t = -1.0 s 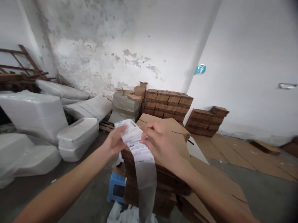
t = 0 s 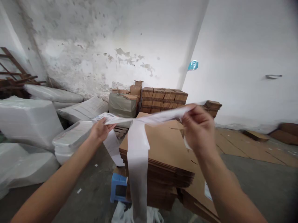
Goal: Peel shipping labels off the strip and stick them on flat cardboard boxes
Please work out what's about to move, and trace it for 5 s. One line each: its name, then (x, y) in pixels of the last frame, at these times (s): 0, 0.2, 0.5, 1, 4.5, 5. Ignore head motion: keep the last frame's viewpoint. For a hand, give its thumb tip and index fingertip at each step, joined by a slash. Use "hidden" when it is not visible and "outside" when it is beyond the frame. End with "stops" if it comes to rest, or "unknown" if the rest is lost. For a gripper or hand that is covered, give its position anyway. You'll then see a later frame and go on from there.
long strip of shipping labels: (133, 131) (130, 131) (127, 145) (143, 145) (141, 151) (133, 151)
flat cardboard box: (163, 144) (163, 144) (164, 140) (218, 190) hidden hidden
white shipping label: (170, 114) (157, 138) (163, 141) (213, 192) hidden hidden
white shipping label: hidden hidden hidden hidden (141, 150) (163, 143)
left hand: (110, 119)/(114, 113) (119, 126)/(122, 124) (132, 133)/(133, 134) (145, 131)/(146, 125) (132, 126)/(138, 130) (136, 135)/(136, 138)
right hand: (173, 112)/(171, 111) (158, 126)/(161, 122) (171, 142)/(176, 140) (219, 160)/(223, 158) (148, 138)/(146, 138) (176, 143)/(180, 143)

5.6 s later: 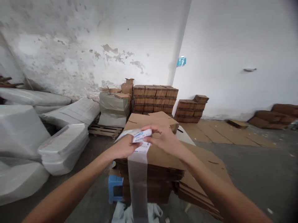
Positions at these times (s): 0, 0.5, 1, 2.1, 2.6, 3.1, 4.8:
long strip of shipping labels: (138, 149) (130, 147) (122, 152) hidden (153, 157) (141, 161) (142, 155)
flat cardboard box: (153, 144) (153, 144) (153, 144) hidden (225, 189) (225, 189) hidden
white shipping label: (142, 139) (127, 143) (149, 142) hidden (227, 191) (227, 191) hidden
white shipping label: hidden hidden hidden hidden (156, 158) (143, 166) (210, 177)
left hand: (144, 144)/(148, 139) (110, 127)/(120, 130) (116, 136)/(116, 139) unknown
right hand: (149, 139)/(148, 128) (133, 136)/(133, 137) (148, 133)/(153, 127) unknown

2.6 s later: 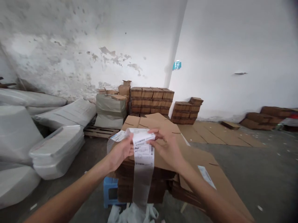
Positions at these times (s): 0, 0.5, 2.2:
long strip of shipping labels: (143, 152) (132, 156) (133, 150)
white shipping label: (143, 151) (132, 158) (192, 166)
left hand: (140, 135)/(147, 140) (124, 131)/(131, 132) (136, 142)/(141, 138)
right hand: (144, 141)/(144, 135) (139, 143)/(138, 145) (135, 139)/(133, 135)

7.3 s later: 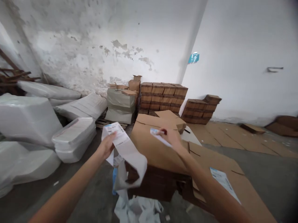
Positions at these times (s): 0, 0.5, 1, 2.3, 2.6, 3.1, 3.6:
long strip of shipping labels: (125, 147) (139, 150) (130, 147) (156, 157) (146, 152) (144, 154) (142, 141)
flat cardboard box: (157, 144) (199, 161) (167, 142) (234, 188) (234, 188) (234, 188) hidden
flat cardboard box: hidden hidden hidden (162, 143) (162, 143) (162, 146) (221, 176)
white shipping label: (185, 156) (203, 165) (166, 142) (237, 189) (237, 189) (237, 189) hidden
white shipping label: hidden hidden hidden (160, 151) (157, 143) (168, 148) (216, 174)
left hand: (118, 133)/(121, 134) (144, 141)/(144, 144) (136, 134)/(139, 136) unknown

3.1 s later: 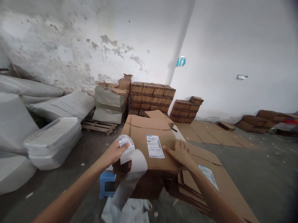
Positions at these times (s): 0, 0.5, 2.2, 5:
long strip of shipping labels: (130, 155) (128, 141) (135, 152) (121, 149)
flat cardboard box: (150, 145) (201, 170) hidden hidden
flat cardboard box: hidden hidden (144, 137) (197, 175)
white shipping label: (155, 147) (196, 168) hidden hidden
left hand: (131, 146)/(132, 146) (129, 133)/(122, 120) (145, 157)/(145, 146) (125, 141)/(123, 127)
right hand: (163, 148)/(167, 143) (215, 158)/(217, 159) (152, 152)/(151, 138) (203, 156)/(205, 152)

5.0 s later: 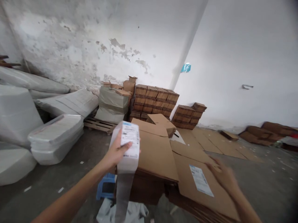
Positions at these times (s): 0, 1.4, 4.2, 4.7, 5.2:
long strip of shipping labels: (129, 149) (130, 153) (124, 162) (131, 156) (125, 158)
flat cardboard box: hidden hidden (154, 151) (201, 181) (201, 181)
white shipping label: hidden hidden (154, 151) (203, 182) (203, 182)
left hand: (134, 141)/(131, 128) (135, 146)/(136, 138) (125, 147)/(124, 146) (137, 150)/(139, 144) unknown

